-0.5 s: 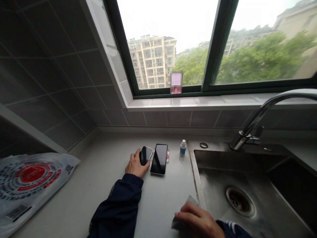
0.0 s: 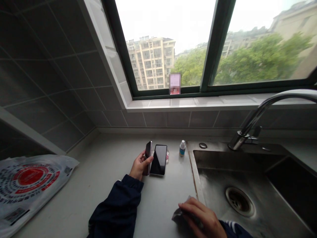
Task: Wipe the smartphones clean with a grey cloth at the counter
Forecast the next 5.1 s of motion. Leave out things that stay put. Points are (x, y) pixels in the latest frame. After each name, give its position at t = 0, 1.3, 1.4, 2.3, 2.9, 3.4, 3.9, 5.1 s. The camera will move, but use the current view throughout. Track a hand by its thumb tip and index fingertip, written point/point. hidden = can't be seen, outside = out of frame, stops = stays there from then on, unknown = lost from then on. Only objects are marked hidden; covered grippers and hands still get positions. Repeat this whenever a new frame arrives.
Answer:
black smartphone: hidden (171, 182) (170, 180) (172, 182) (173, 183) (175, 183) (175, 188) (173, 182)
grey cloth: (184, 213) (190, 205) (189, 203) (166, 173) (173, 172) (176, 182) (175, 169) (174, 189)
right hand: (188, 215)/(179, 207) (192, 200)/(191, 202) (192, 199)/(191, 200) (175, 181)/(169, 173) (170, 200)/(166, 174) (174, 223)/(164, 185) (173, 189)/(170, 166) (177, 233)/(162, 201)

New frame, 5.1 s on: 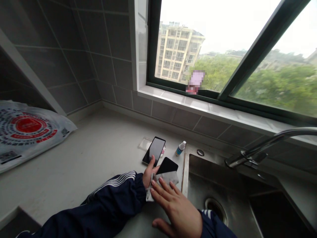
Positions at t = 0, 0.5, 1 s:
black smartphone: (163, 177) (165, 179) (165, 184)
grey cloth: (163, 184) (165, 179) (167, 172)
right hand: (155, 224)/(149, 190) (158, 215)/(153, 181) (162, 191)/(161, 168)

